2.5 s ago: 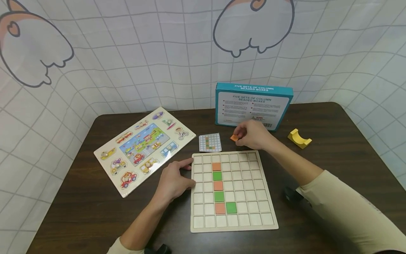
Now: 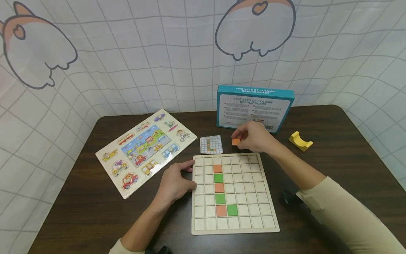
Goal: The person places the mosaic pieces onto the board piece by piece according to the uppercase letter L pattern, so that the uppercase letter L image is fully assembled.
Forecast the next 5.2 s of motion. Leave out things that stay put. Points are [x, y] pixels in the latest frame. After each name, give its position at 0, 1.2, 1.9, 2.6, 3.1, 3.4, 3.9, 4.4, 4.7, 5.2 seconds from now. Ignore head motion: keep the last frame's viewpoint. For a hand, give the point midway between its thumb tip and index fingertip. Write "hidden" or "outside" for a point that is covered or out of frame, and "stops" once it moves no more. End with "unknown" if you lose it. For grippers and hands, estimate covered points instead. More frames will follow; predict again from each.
orange square mosaic tile: [236, 142] [240, 160] [242, 173] [243, 180] [243, 186] [244, 189] [246, 195] [244, 203] [244, 207] [243, 209]
right hand: [235, 142] [238, 158] [240, 172] [241, 178] [242, 184] [243, 187] [244, 194] [244, 201] stops

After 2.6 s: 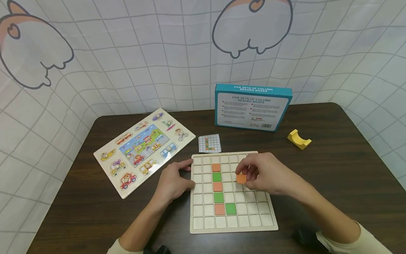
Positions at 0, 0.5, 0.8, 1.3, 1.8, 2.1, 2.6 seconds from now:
orange square mosaic tile: [241, 179] [242, 185] [242, 188] [244, 194] [243, 202] [242, 206] [241, 208]
right hand: [240, 177] [241, 183] [242, 186] [243, 193] [242, 200] stops

